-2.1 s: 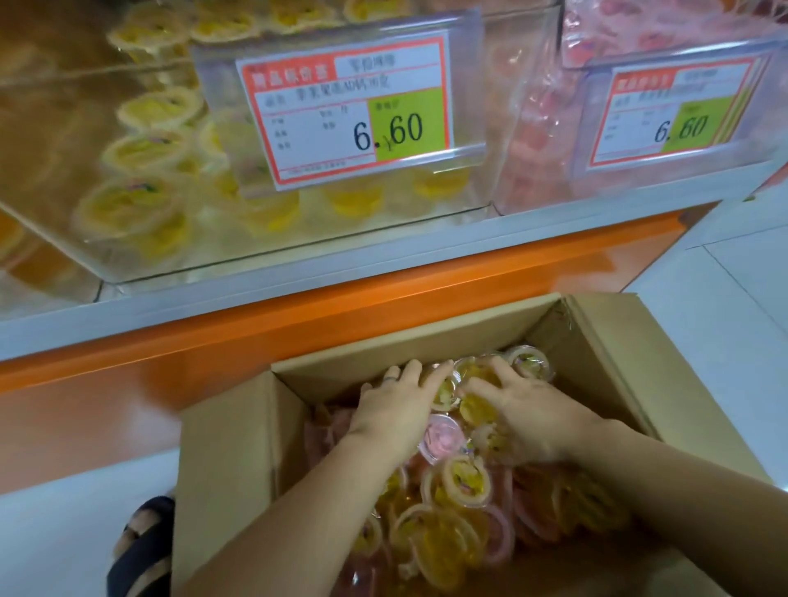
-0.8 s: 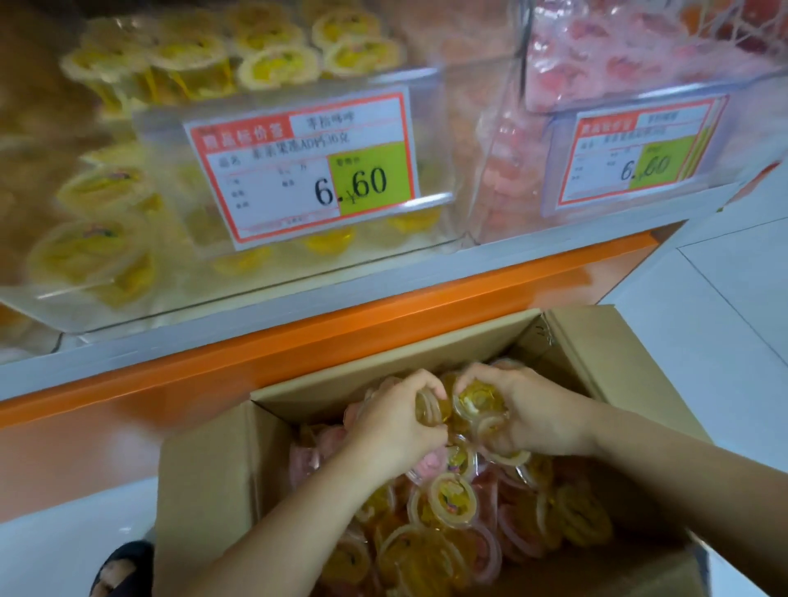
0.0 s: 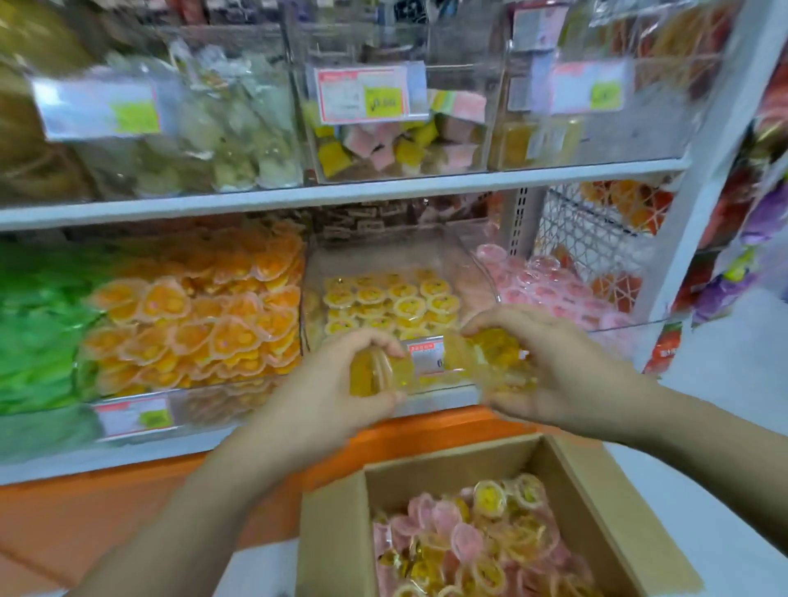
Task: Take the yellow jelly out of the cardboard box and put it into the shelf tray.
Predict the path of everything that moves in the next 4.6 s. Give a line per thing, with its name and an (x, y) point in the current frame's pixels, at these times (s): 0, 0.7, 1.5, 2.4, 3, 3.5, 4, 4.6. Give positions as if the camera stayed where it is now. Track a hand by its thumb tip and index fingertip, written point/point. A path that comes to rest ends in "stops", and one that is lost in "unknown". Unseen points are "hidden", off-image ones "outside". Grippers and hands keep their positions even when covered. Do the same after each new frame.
small handful of yellow jelly cups: (373, 372) (393, 330) hidden hidden hidden hidden hidden hidden
handful of yellow jelly cups: (499, 359) (431, 308) hidden hidden hidden hidden hidden hidden
yellow jelly cup: hidden hidden (410, 284) (367, 295) (379, 313) (326, 305) stops
yellow jelly cup: hidden hidden hidden hidden hidden (412, 285) (362, 284) (333, 312)
left hand: (410, 396)/(405, 362) (404, 342)/(405, 327) (396, 287)/(397, 275) (365, 295)/(360, 278) (383, 321)/(376, 305) (376, 300)/(384, 278) (295, 315)/(313, 303) (294, 318)/(307, 305)
right hand: (477, 400)/(453, 336) (437, 329)/(403, 298) (405, 307)/(407, 265) (463, 296)/(457, 264) (466, 300)/(456, 273) (423, 310)/(408, 302) (386, 275)/(384, 277) (341, 338)/(336, 321)

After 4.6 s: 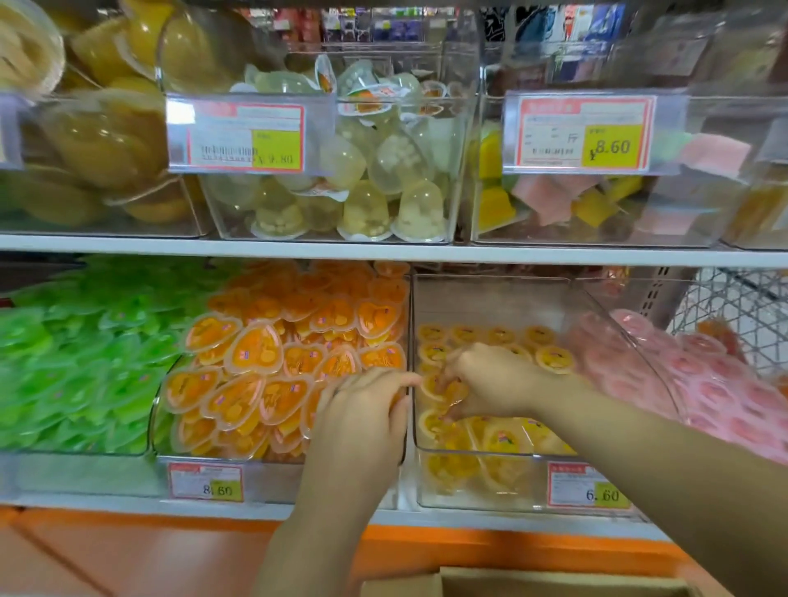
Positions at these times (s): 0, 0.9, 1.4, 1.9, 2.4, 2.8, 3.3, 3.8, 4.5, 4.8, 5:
yellow jelly cup: (448, 394) (442, 427) (442, 427) (442, 427) hidden hidden hidden hidden hidden hidden hidden
yellow jelly cup: hidden hidden hidden (496, 379) (441, 414) stops
yellow jelly cup: hidden (502, 437) (502, 437) (502, 437) (502, 437) (494, 442) (519, 409) (514, 418) (494, 415) stops
left hand: (401, 398)/(419, 381) (401, 401)/(420, 378) (404, 398)/(421, 376) (404, 399)/(421, 374) (403, 398)/(420, 376) (403, 402)/(420, 376) (400, 398)/(423, 381) (400, 401)/(423, 387) (398, 403)/(421, 388) (420, 398)/(445, 376) (500, 397)/(531, 376)
right hand: (443, 415)/(435, 388) (482, 401)/(473, 359) (472, 392)/(487, 383) (504, 368)/(505, 370) (457, 398)/(452, 407) (478, 444)/(476, 434) (530, 409)/(514, 389) (501, 414)/(496, 391) (521, 415)/(519, 421) (574, 398)/(562, 403) (613, 439)/(591, 428)

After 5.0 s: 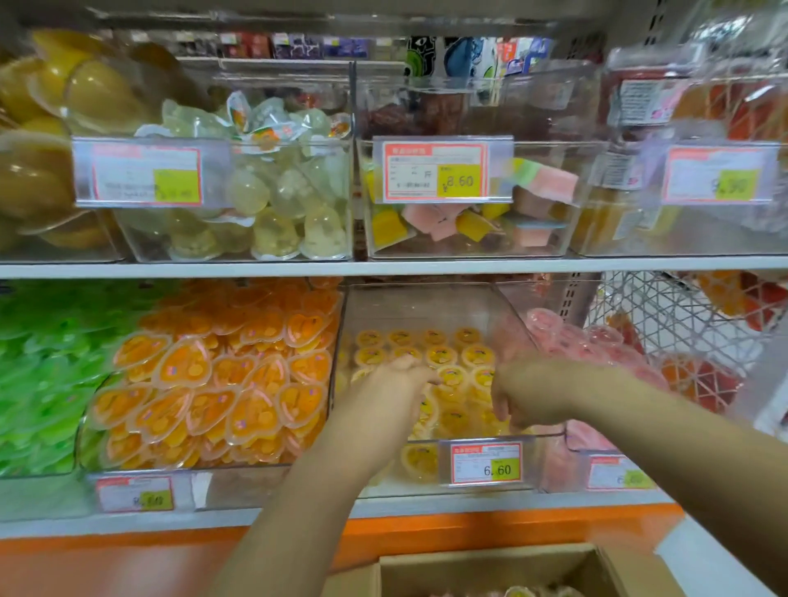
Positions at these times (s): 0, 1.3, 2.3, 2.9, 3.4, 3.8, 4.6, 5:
left hand: (414, 392)/(442, 372) (406, 422)/(428, 379) outside outside outside outside outside outside/(576, 592)
right hand: (512, 422)/(498, 414) (474, 412)/(473, 412) outside outside outside outside outside outside

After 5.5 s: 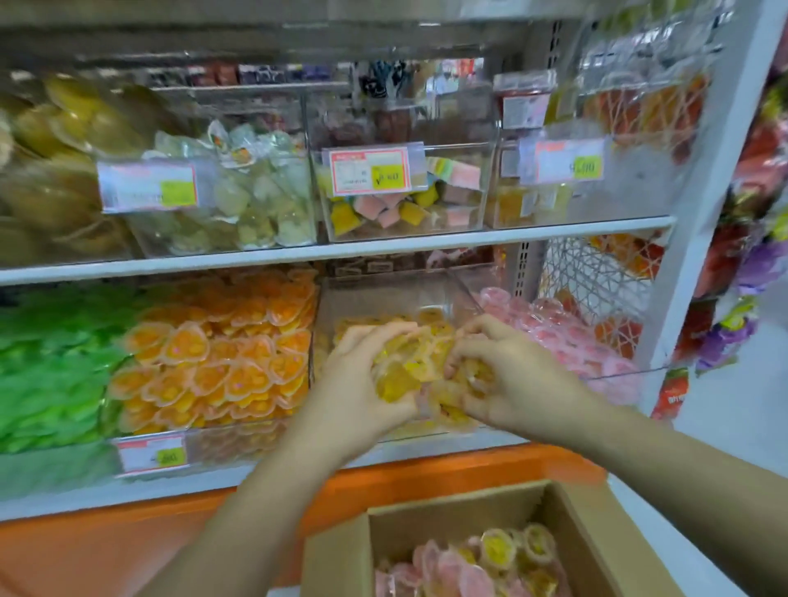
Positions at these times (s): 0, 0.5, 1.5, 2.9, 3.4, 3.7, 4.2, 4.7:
large handful of yellow jelly cups: (425, 372) (396, 311) hidden hidden hidden hidden hidden hidden
yellow jelly cup: hidden hidden (449, 312) (462, 356) stops
left hand: (417, 402)/(427, 329) (397, 323)/(390, 284) (450, 324)/(444, 330) (452, 355)/(445, 348) (462, 377)/(453, 352) (429, 304)/(422, 295) (416, 298)/(416, 300) (442, 321)/(442, 315)
right hand: (457, 400)/(444, 383) (417, 325)/(407, 317) (440, 340)/(434, 300) (479, 340)/(470, 322) stops

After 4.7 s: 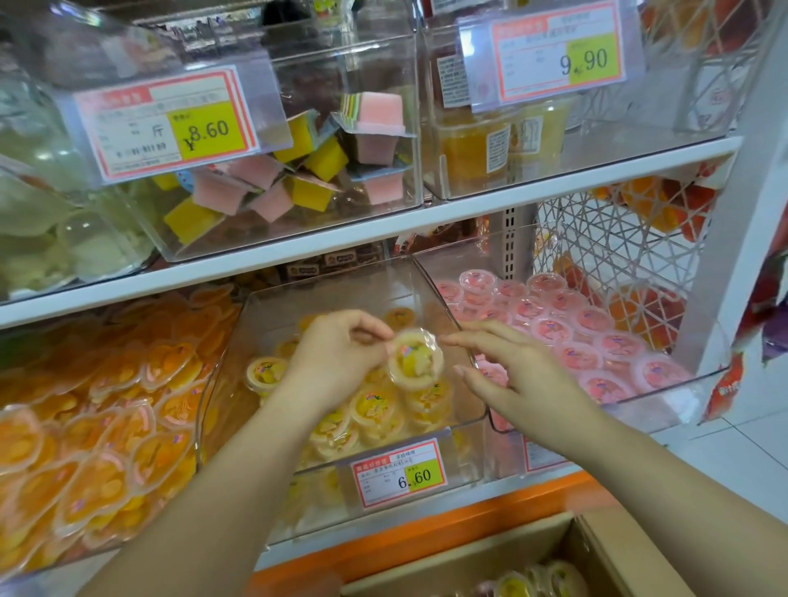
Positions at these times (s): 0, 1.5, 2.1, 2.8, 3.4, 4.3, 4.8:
yellow jelly cup: (415, 358) (443, 418) (443, 418) (443, 418) (443, 418) hidden hidden
yellow jelly cup: hidden hidden hidden hidden (327, 355) (346, 381) (325, 374)
left hand: (398, 344)/(394, 338) (407, 392)/(422, 377) (378, 402)/(409, 387) (388, 403)/(425, 393) (339, 352)/(352, 321) (358, 401)/(354, 398) (328, 367)/(333, 345)
right hand: (453, 367)/(433, 338) (462, 408)/(468, 427) (455, 386)/(443, 387) (438, 397)/(444, 380) (433, 379)/(420, 362) (367, 365)/(357, 354) (356, 362)/(356, 332)

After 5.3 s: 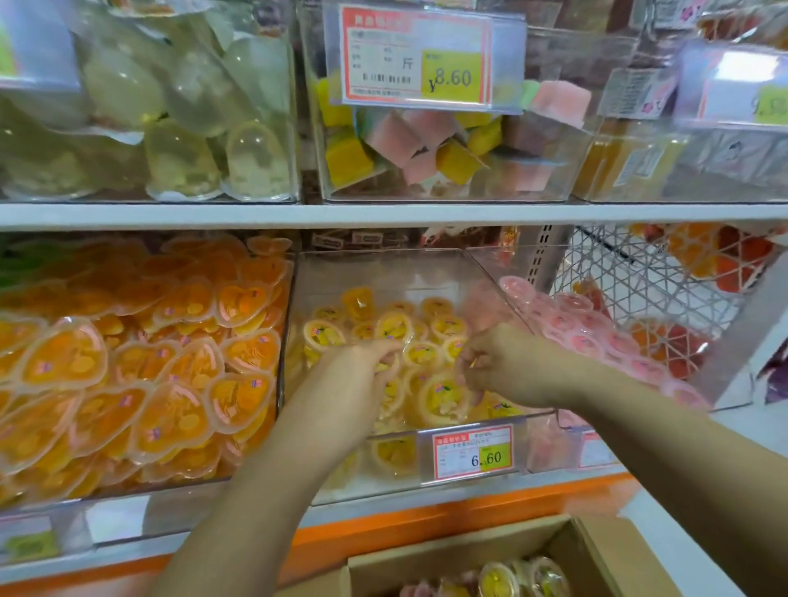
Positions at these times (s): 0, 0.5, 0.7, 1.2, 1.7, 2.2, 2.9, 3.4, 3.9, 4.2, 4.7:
yellow jelly cup: (445, 398) (445, 416) (443, 417) (443, 417) (443, 417) hidden hidden hidden hidden hidden hidden
yellow jelly cup: (394, 327) (394, 327) (394, 327) (394, 328) (401, 314) (380, 378) (397, 416) (397, 422) stops
yellow jelly cup: (324, 335) (324, 335) (324, 335) (324, 335) (324, 335) (324, 335) (324, 335) (324, 335) (327, 335) (329, 336) (349, 357)
left hand: (390, 361)/(406, 328) (401, 383)/(428, 374) (401, 384)/(433, 376) (349, 335)/(388, 320) (325, 328)/(356, 312) (373, 353)/(395, 340) (366, 394)/(400, 365) (361, 400)/(395, 350) (322, 340)/(369, 320) (294, 343)/(334, 325) (293, 344)/(330, 333)
right hand: (468, 375)/(458, 390) (468, 387)/(444, 392) (503, 398)/(451, 420) (412, 321)/(412, 306) (421, 298)/(416, 297) (390, 348)/(391, 337) (408, 402)/(406, 399) (405, 419)/(406, 400) (366, 349)/(363, 334) (313, 330)/(325, 299) (357, 343)/(352, 344)

